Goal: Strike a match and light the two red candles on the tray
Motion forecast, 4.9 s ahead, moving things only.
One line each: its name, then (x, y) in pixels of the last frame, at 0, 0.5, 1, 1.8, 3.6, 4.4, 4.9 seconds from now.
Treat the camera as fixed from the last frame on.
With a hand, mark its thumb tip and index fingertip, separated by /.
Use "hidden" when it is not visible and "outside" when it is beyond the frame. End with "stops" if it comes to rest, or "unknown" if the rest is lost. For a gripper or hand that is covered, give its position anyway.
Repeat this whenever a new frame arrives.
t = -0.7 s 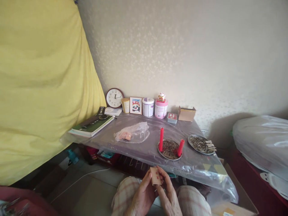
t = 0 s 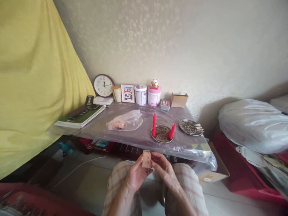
small brown matchbox: (147, 160) (151, 168) (149, 165) (149, 171) (151, 177) (151, 172) (149, 169)
wooden matchstick: hidden hidden hidden hidden hidden (155, 164) (162, 160)
left hand: (144, 156)/(149, 156) (149, 161)/(155, 162) (148, 161)/(153, 162) (148, 165)/(155, 162) (154, 171)/(157, 164) (152, 166)/(154, 159) (149, 163)/(149, 155)
right hand: (152, 162)/(151, 154) (158, 159)/(159, 162) (160, 157)/(159, 159) (157, 166)/(154, 166) (160, 169)/(158, 173) (158, 162)/(160, 166) (165, 158)/(168, 161)

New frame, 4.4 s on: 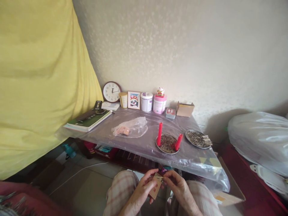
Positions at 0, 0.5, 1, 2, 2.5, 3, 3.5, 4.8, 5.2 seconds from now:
small brown matchbox: (156, 186) (153, 182) (155, 185) (156, 190) (153, 182) (152, 180) (153, 179) (154, 177) (155, 179)
wooden matchstick: (160, 178) (167, 174) (161, 176) hidden hidden hidden hidden hidden (167, 171)
left hand: (157, 179)/(158, 171) (154, 175)/(153, 167) (157, 179)/(156, 170) (160, 182)/(160, 174) (155, 175)/(154, 167) (153, 174)/(152, 166) (154, 174)/(154, 173) (153, 180)/(154, 172) (151, 180)/(153, 174)
right hand: (163, 176)/(165, 180) (171, 171)/(175, 175) (166, 176)/(166, 178) (161, 178)/(160, 179) (161, 180)/(162, 171) (153, 193)/(154, 171) (155, 189)/(156, 172) (157, 179)/(157, 170) (175, 176)/(173, 170)

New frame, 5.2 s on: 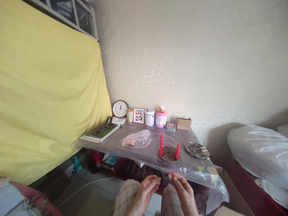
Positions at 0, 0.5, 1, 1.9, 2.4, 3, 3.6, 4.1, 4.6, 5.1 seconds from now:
small brown matchbox: (158, 181) (158, 170) (162, 163) (163, 161) (161, 160) (159, 159) (157, 157) stops
wooden matchstick: (167, 174) (168, 169) (169, 160) (168, 160) (166, 159) (163, 157) (164, 154) (164, 158) (165, 152) (166, 158)
left hand: (154, 180)/(156, 177) (155, 170)/(157, 167) (160, 164)/(161, 161) (162, 162)/(163, 161) (160, 162)/(161, 160) (158, 160)/(159, 158) (156, 158)/(157, 157) (154, 156)/(155, 156) stops
right hand: (173, 177)/(173, 173) (175, 168)/(174, 166) (174, 162)/(172, 161) (171, 165)/(168, 160) (170, 164)/(167, 159) (168, 162)/(164, 159) (168, 160)/(166, 158) (168, 160)/(165, 157) (169, 155)/(168, 155) (166, 161)/(163, 158)

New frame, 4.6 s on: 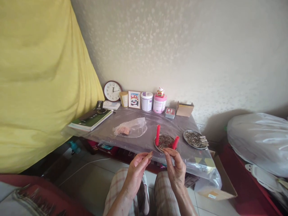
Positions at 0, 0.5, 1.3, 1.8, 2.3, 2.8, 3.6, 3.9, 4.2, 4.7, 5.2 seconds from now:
small brown matchbox: (150, 155) (150, 155) (146, 157) (144, 160) (143, 162) (143, 162) (143, 162) (142, 164) (136, 168) (135, 170) (135, 170)
wooden matchstick: (162, 149) (162, 160) (166, 147) (168, 146) (168, 146) (167, 144) (166, 139) (165, 134) (165, 130) (163, 128) (163, 128)
left hand: (147, 156)/(149, 154) (148, 156)/(149, 154) (143, 159)/(145, 157) (140, 161)/(142, 160) (141, 162)/(143, 161) (139, 163)/(142, 160) (139, 164)/(142, 161) (136, 165)/(140, 163) (128, 169)/(134, 164) stops
right hand: (166, 154)/(165, 153) (161, 162)/(158, 160) (170, 149)/(169, 151) (173, 148)/(171, 150) (173, 147)/(171, 150) (172, 146)/(171, 147) (171, 142)/(170, 144) (171, 139)/(169, 141) (170, 134)/(168, 135) (167, 131)/(165, 133) (166, 130)/(165, 132)

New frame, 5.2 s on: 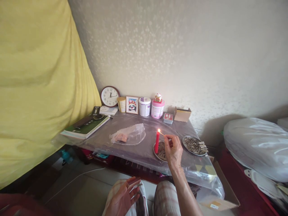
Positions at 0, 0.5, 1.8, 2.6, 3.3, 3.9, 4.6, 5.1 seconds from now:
wooden matchstick: (162, 134) (162, 134) (182, 139) (184, 146) (182, 146) (182, 146) (183, 146) (206, 146)
right hand: (166, 137)/(165, 139) (167, 137)/(165, 139) (188, 143)/(187, 145) (189, 150)/(187, 152) (186, 148)/(185, 151) (186, 149)/(185, 152) (189, 149)/(187, 152) (215, 146)/(211, 150)

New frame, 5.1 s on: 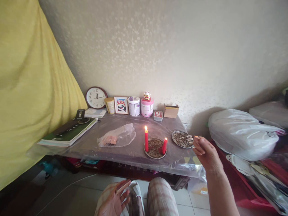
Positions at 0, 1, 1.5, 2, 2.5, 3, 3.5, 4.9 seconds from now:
small brown matchbox: (123, 186) hidden hidden hidden (129, 190) (132, 194) (133, 197) (132, 194)
right hand: (198, 138)/(195, 141) (194, 145)/(193, 147) (195, 145)/(194, 147) (188, 152)/(185, 154) (138, 184)/(137, 185) (132, 199)/(134, 193) (135, 202)/(134, 197) (137, 198)/(133, 190)

